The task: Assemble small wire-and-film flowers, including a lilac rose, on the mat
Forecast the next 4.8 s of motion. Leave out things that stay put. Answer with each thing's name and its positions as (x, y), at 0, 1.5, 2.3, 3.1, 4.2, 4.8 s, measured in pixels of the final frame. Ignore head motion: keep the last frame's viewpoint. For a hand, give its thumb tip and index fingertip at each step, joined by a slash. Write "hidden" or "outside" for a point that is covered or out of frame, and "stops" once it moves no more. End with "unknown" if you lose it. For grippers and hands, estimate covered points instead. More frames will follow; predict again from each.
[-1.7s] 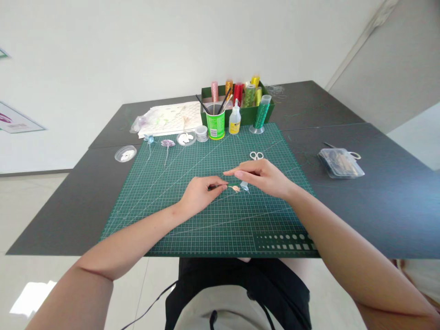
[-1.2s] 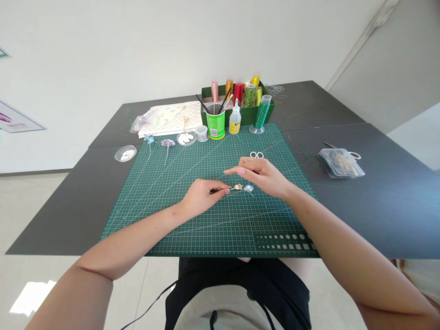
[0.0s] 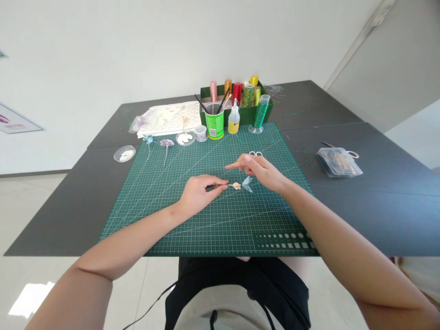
wire flower sprig with peach and blue blossoms: (236, 186) (218, 161) (234, 190) (239, 190) (237, 188) (224, 165)
left hand: (227, 186)/(230, 184) (219, 171)/(217, 170) (227, 194)/(229, 196) (230, 197)/(231, 199) (227, 187)/(226, 186) (215, 169)/(217, 164)
right hand: (242, 155)/(226, 171) (231, 166)/(227, 160) (228, 182)/(223, 189) (235, 165)/(225, 165) (235, 171)/(230, 173) (233, 174)/(228, 177)

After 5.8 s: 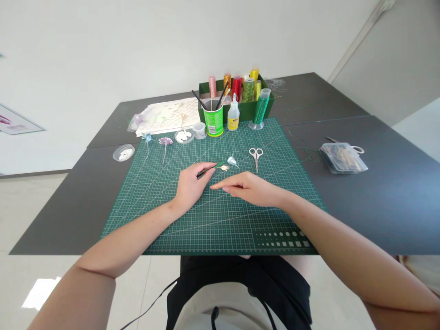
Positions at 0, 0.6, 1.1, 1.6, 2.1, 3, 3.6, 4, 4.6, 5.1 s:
wire flower sprig with peach and blue blossoms: (223, 166) (187, 133) (181, 132) (179, 132) (182, 135) (183, 135) (181, 134) (180, 134) (187, 137) (210, 156)
small white-handled scissors: (256, 158) (256, 158) (258, 158) (260, 159) (261, 160) (260, 153) (283, 154) (300, 177) (285, 176) (281, 181)
left hand: (214, 169)/(218, 165) (182, 144)/(183, 139) (177, 144)/(178, 138) (175, 143)/(176, 138) (178, 145)/(179, 140) (179, 145)/(180, 140) (177, 144)/(179, 139) (177, 144)/(178, 139) (181, 146)/(183, 141) (201, 162)/(205, 158)
right hand: (224, 189)/(209, 191) (258, 141)/(252, 135) (257, 150)/(245, 153) (264, 152)/(253, 155) (268, 156)/(257, 154) (270, 155)/(265, 156) (284, 159)/(270, 166) (298, 177)/(281, 183) (286, 182)/(298, 186) (270, 164)/(272, 173)

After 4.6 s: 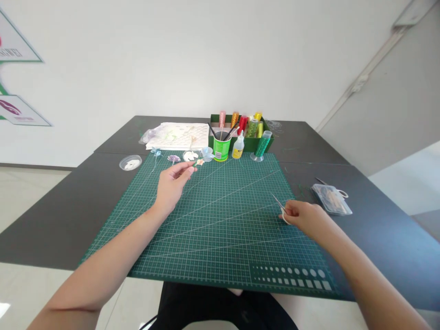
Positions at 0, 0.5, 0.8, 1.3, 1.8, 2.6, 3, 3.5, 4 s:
wire flower sprig with peach and blue blossoms: (200, 161) (219, 182) (228, 191) (226, 189) (232, 210) (246, 228) (244, 218) (226, 188) (230, 198)
left hand: (195, 168)/(195, 163) (211, 186)/(214, 182) (221, 196)/(224, 192) (221, 197)/(223, 192) (226, 212)/(231, 213) (234, 231)/(240, 233) (233, 222)/(238, 221) (218, 198)/(222, 194) (221, 207)/(226, 206)
right hand: (283, 215)/(294, 220) (269, 196)/(271, 204) (221, 211)/(218, 183) (232, 212)/(228, 214) (240, 220)/(227, 218) (240, 201)/(230, 201) (241, 199)/(233, 199) (233, 219)/(229, 223) (234, 235)/(225, 232)

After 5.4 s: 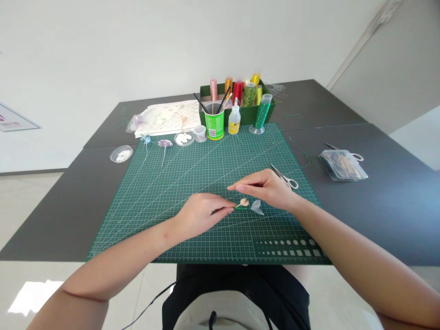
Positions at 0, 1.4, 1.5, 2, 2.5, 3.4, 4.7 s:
wire flower sprig with peach and blue blossoms: (244, 204) (240, 199) (239, 197) (236, 190) (228, 176) (236, 204) (235, 189)
left hand: (232, 208)/(237, 207) (229, 198)/(231, 192) (229, 198)/(233, 189) (230, 197)/(231, 194) (224, 185)/(220, 185) (228, 206)/(227, 206) (228, 196)/(229, 190)
right hand: (233, 188)/(226, 190) (235, 185)/(228, 189) (234, 186)/(229, 192) (250, 159)/(251, 167) (230, 186)/(221, 185) (233, 204)/(226, 207) (234, 194)/(233, 198)

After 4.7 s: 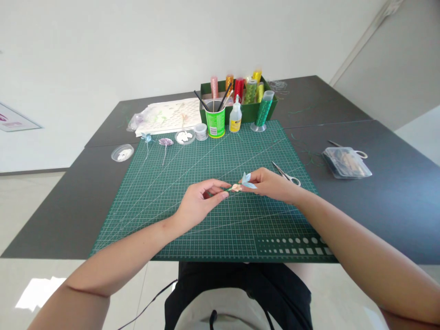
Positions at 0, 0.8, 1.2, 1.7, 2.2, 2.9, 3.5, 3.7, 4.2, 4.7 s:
wire flower sprig with peach and blue blossoms: (236, 187) (218, 165) (222, 169) (223, 171) (229, 180) (241, 201) (244, 204) (242, 202) (233, 184) (230, 181)
left hand: (229, 194)/(230, 188) (217, 177)/(216, 174) (220, 179)/(220, 178) (221, 181)/(221, 178) (226, 188)/(224, 186) (230, 210)/(235, 213) (233, 209)/(238, 208) (231, 205)/(235, 204) (226, 190)/(226, 183) (226, 189)/(227, 186)
right hand: (235, 192)/(234, 196) (254, 158)/(248, 161) (258, 157)/(249, 151) (231, 193)/(219, 175) (238, 201)/(224, 200) (237, 190)/(225, 188) (235, 182)/(227, 183) (236, 181)/(229, 183) (232, 185)/(247, 194) (235, 189)/(230, 194)

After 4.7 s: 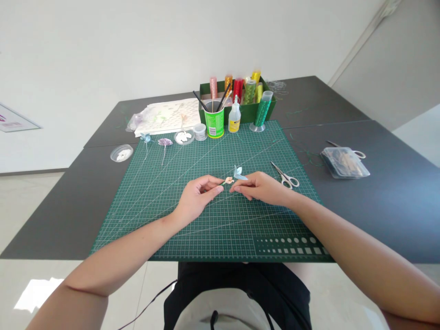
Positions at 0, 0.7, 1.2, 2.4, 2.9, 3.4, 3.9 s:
wire flower sprig with peach and blue blossoms: (229, 181) (229, 181) (228, 178) (234, 184) (236, 198) (227, 210) (224, 208)
left hand: (225, 189)/(226, 186) (221, 186)/(223, 183) (222, 185)/(224, 182) (225, 191)/(230, 187) (225, 200)/(231, 197) (216, 213)/(222, 210) (217, 213)/(223, 211)
right hand: (234, 189)/(230, 195) (234, 210)/(240, 214) (235, 185)/(235, 182) (232, 209)/(237, 218) (225, 219)/(220, 215) (218, 192)/(212, 196) (219, 200)/(208, 201)

